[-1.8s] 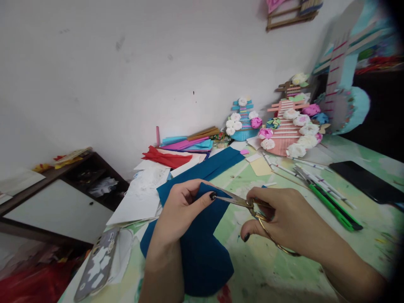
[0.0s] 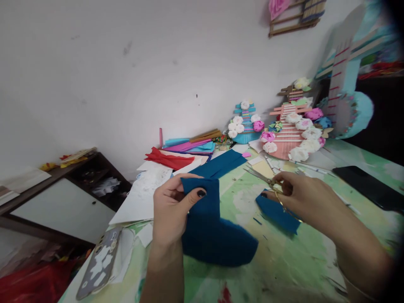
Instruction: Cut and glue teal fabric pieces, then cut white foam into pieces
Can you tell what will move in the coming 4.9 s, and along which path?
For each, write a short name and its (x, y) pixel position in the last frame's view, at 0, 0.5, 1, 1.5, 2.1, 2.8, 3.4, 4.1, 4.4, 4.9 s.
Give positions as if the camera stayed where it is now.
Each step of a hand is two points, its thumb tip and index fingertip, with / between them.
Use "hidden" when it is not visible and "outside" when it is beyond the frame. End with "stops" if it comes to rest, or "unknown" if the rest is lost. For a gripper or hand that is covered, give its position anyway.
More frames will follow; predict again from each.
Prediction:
teal fabric-covered craft piece: (208, 227) (232, 201) (250, 207) (249, 205) (250, 206) (252, 205) (252, 205) (252, 206) (255, 208) (256, 212)
left hand: (206, 190)/(201, 181) (224, 184)/(214, 174) (243, 203)/(223, 204) (241, 206)/(225, 204) (241, 209)/(227, 209) (238, 209)/(229, 207) (237, 209)/(229, 207) (238, 211)/(237, 208) (245, 217)/(263, 207) (246, 219)/(269, 206)

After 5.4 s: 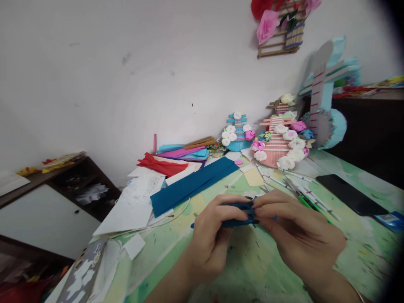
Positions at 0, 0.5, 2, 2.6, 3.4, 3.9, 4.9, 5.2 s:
teal fabric-covered craft piece: (243, 216) (238, 214) (241, 214) (240, 219) (237, 223) (237, 228) (238, 221) (237, 219)
left hand: (232, 224)/(250, 220) (236, 221)/(223, 208) (227, 211)/(228, 213) (227, 219)/(216, 211) (225, 222)/(232, 227) (236, 225)/(233, 230) (232, 226)/(238, 224) (231, 226)/(237, 228)
right hand: (259, 215)/(256, 219) (260, 213)/(258, 214) (258, 208)/(262, 213) (256, 218)/(263, 220) (249, 221)/(247, 226) (244, 226)/(244, 231) (243, 225)/(245, 226) (246, 222)/(245, 224)

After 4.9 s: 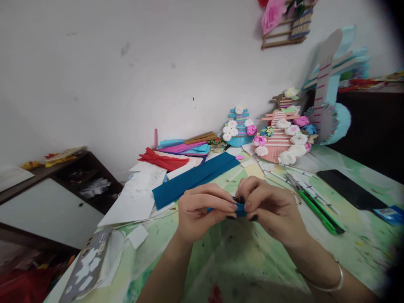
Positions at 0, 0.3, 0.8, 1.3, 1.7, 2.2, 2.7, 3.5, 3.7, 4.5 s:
teal fabric-covered craft piece: (240, 210) (239, 208) (240, 203) (240, 202) (239, 202) (240, 205) (240, 206) (232, 203) (240, 217) (247, 240)
left hand: (234, 214)/(240, 212) (233, 215)/(240, 216) (233, 199)/(231, 192) (230, 196)/(220, 192) (224, 197)/(224, 197) (227, 206)/(231, 207) (225, 203)/(229, 199) (223, 188)/(225, 186) (227, 197)/(233, 194) (239, 210)/(240, 206)
right hand: (245, 214)/(247, 214) (248, 211)/(247, 212) (245, 195)/(245, 187) (250, 194)/(257, 186) (254, 197)/(256, 192) (258, 203)/(254, 205) (257, 206)/(257, 201) (250, 206)/(241, 195) (257, 203)/(259, 201) (262, 211)/(260, 206)

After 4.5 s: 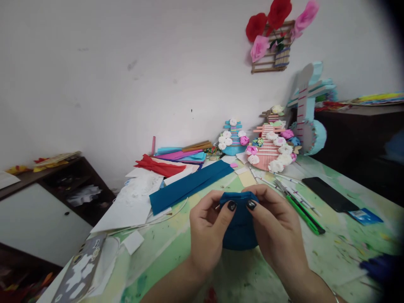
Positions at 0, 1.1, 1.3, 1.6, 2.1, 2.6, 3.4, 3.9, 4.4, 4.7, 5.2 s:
teal fabric-covered craft piece: (239, 226) (245, 236) (246, 232) (246, 235) (241, 222) (234, 221) (229, 217) (227, 216) (227, 216) (226, 219) (224, 221)
left hand: (232, 203)/(233, 201) (237, 195)/(233, 193) (238, 190)/(235, 190) (233, 180)/(235, 195) (238, 179)/(234, 182) (233, 185)/(231, 187) (226, 180)/(225, 183) (224, 176)/(226, 179) (222, 175)/(223, 182) (225, 173)/(222, 182) (219, 180)/(223, 190)
right hand: (249, 201)/(248, 198) (250, 197)/(255, 195) (251, 193)/(255, 190) (252, 189)/(259, 191) (246, 182)/(253, 184) (239, 185)/(242, 184) (242, 181)/(236, 181) (239, 180)/(231, 179) (237, 180)/(230, 180) (236, 182)/(230, 183) (235, 184)/(229, 185)

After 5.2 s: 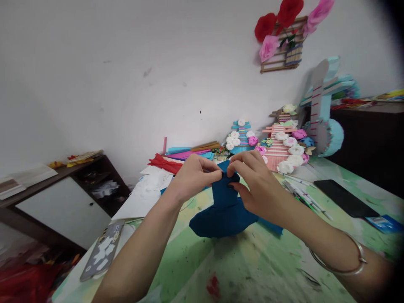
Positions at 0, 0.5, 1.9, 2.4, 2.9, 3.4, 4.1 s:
teal fabric-covered craft piece: (225, 210) (228, 208) (234, 205) (235, 209) (248, 210) stops
left hand: (221, 175)/(225, 183) (229, 180)/(221, 167) (229, 186)/(223, 178) (225, 196)/(223, 183) (238, 210)/(243, 198) (242, 214)/(247, 202) (242, 216)/(247, 203)

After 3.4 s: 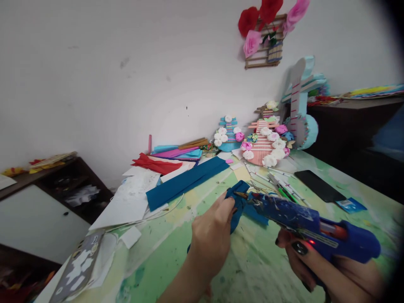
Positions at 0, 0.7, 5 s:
blue hot glue gun: (316, 227) (321, 224) (310, 238)
left hand: (229, 211)/(233, 199) (229, 213)/(233, 200) (229, 209)/(217, 196)
right hand: (289, 240)/(283, 232) (293, 234)/(294, 236) (287, 246)/(292, 224)

